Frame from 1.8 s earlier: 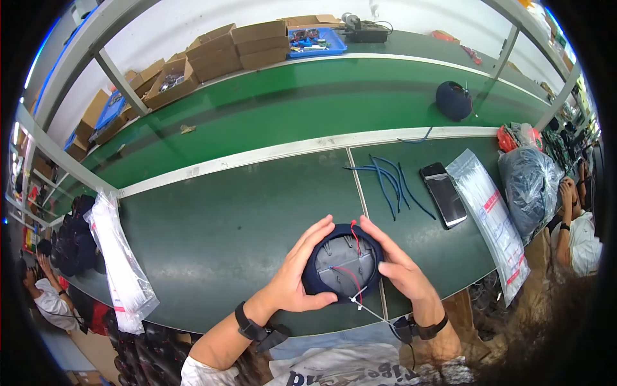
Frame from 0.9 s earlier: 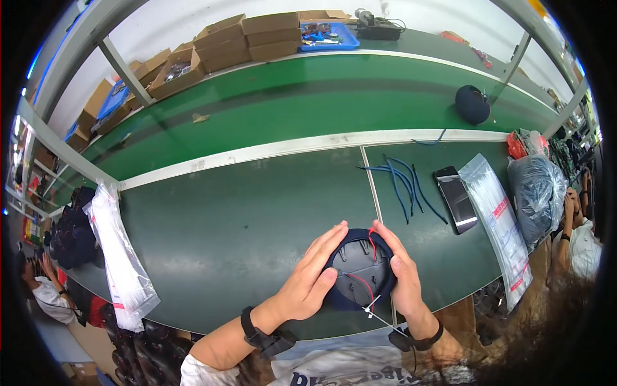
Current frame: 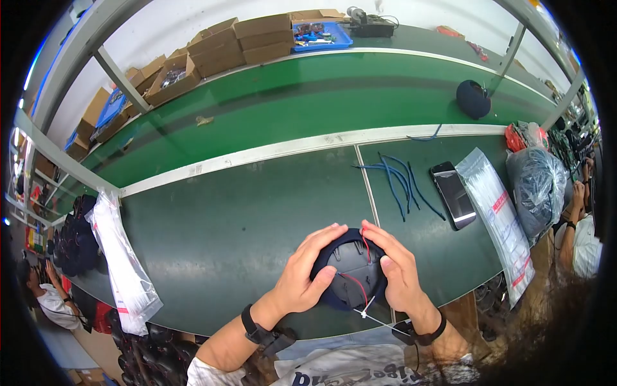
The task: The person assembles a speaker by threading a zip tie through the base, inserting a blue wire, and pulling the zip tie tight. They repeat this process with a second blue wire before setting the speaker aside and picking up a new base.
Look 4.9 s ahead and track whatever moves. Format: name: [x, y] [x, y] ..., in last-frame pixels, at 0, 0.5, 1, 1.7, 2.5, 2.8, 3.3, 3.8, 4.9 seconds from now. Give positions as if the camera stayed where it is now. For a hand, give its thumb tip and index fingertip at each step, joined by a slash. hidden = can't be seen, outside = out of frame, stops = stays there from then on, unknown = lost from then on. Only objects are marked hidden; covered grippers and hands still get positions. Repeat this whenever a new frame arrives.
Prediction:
left hand: [333, 265]/[343, 234] [324, 261]/[336, 229] [347, 276]/[349, 232] [331, 279]/[337, 232] [356, 314]/[355, 250] [358, 315]/[369, 280] [354, 308]/[362, 307] [342, 289]/[339, 235] [329, 268]/[341, 234]
right hand: [385, 255]/[365, 232] [384, 256]/[366, 231] [375, 265]/[362, 234] [388, 263]/[366, 231] [380, 330]/[384, 324] [389, 314]/[392, 311] [392, 323]/[392, 319] [372, 276]/[367, 234] [371, 262]/[359, 234]

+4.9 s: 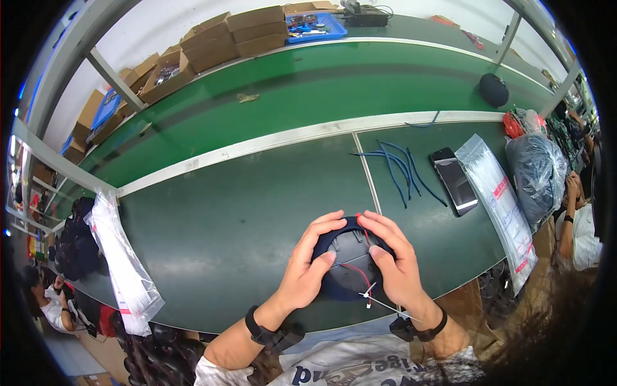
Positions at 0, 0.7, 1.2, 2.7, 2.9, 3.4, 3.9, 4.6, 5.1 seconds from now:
navy fabric-covered round speaker: [350, 259] [349, 259] [352, 258] [355, 255] [354, 257] [356, 259] [354, 252] [355, 258] [350, 242]
white zip tie: [382, 304] [386, 310] [389, 312] [382, 310] [384, 312] [382, 300] [393, 301] [396, 308] [405, 282]
left hand: [331, 257]/[342, 222] [331, 260]/[341, 236] [333, 261]/[340, 240] [356, 290]/[338, 223] [353, 285]/[339, 226] [360, 300]/[355, 235] [362, 299]/[372, 298] [354, 303]/[348, 249] [335, 272]/[318, 256]
right hand: [374, 249]/[360, 221] [382, 239]/[364, 224] [382, 239]/[362, 224] [386, 271]/[384, 235] [375, 268]/[383, 236] [386, 306]/[388, 303] [385, 310]/[391, 308] [436, 216]/[438, 212] [399, 180]/[406, 178]

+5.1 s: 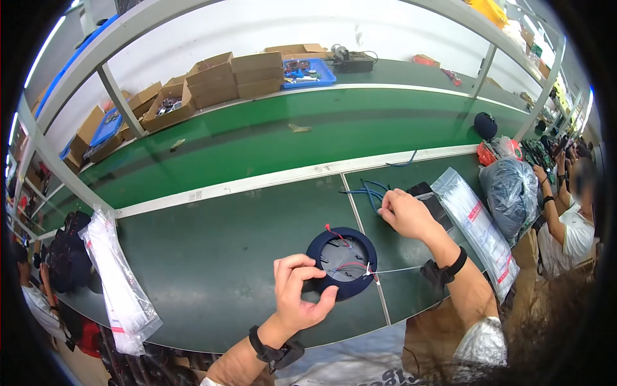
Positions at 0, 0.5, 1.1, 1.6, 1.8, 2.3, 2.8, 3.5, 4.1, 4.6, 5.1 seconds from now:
navy fabric-covered round speaker: [342, 262] [341, 257] [341, 257] [341, 257] [341, 257] [341, 257] [341, 257] [339, 263] [337, 268] [337, 266] [329, 263]
white zip tie: [390, 271] [387, 266] [387, 266] [387, 266] [387, 266] [387, 266] [387, 266] [418, 248] [416, 251] [415, 247] [409, 239]
short blue cord: [371, 199] [374, 258] [336, 291] [338, 282] [331, 287] [334, 285] [335, 286] hidden hidden hidden hidden
left hand: [331, 286]/[318, 272] [330, 298]/[336, 293] [287, 259]/[307, 270] [325, 285]/[337, 267] [327, 291]/[325, 262] [325, 288]/[325, 268] [331, 298]/[331, 281] [337, 295]/[338, 281] [329, 293]/[336, 286] [337, 293]/[335, 281] [329, 286]/[331, 281]
right hand: [381, 211]/[388, 209] [374, 263]/[376, 254] [366, 294]/[348, 294] [352, 290]/[350, 277] [337, 296]/[336, 281] [341, 292]/[340, 281] [339, 294]/[339, 287] [362, 301]/[359, 290] [353, 305]/[351, 300] [353, 302]/[349, 298] [348, 296]/[345, 290]

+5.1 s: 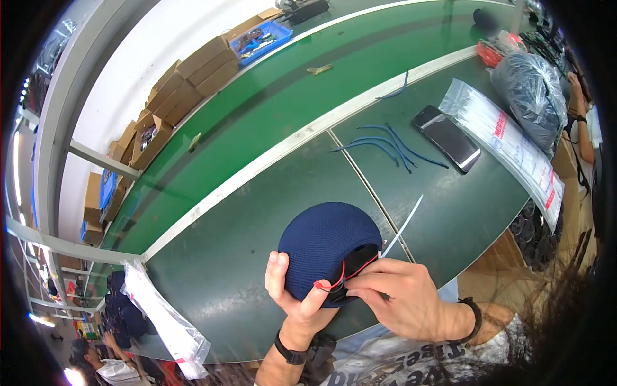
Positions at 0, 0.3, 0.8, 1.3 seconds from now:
short blue cord: hidden [375, 283] [374, 281] [357, 267]
left hand: [343, 273]/[329, 281] [343, 275]/[337, 282] [344, 272]/[326, 280] [363, 278]/[301, 247]

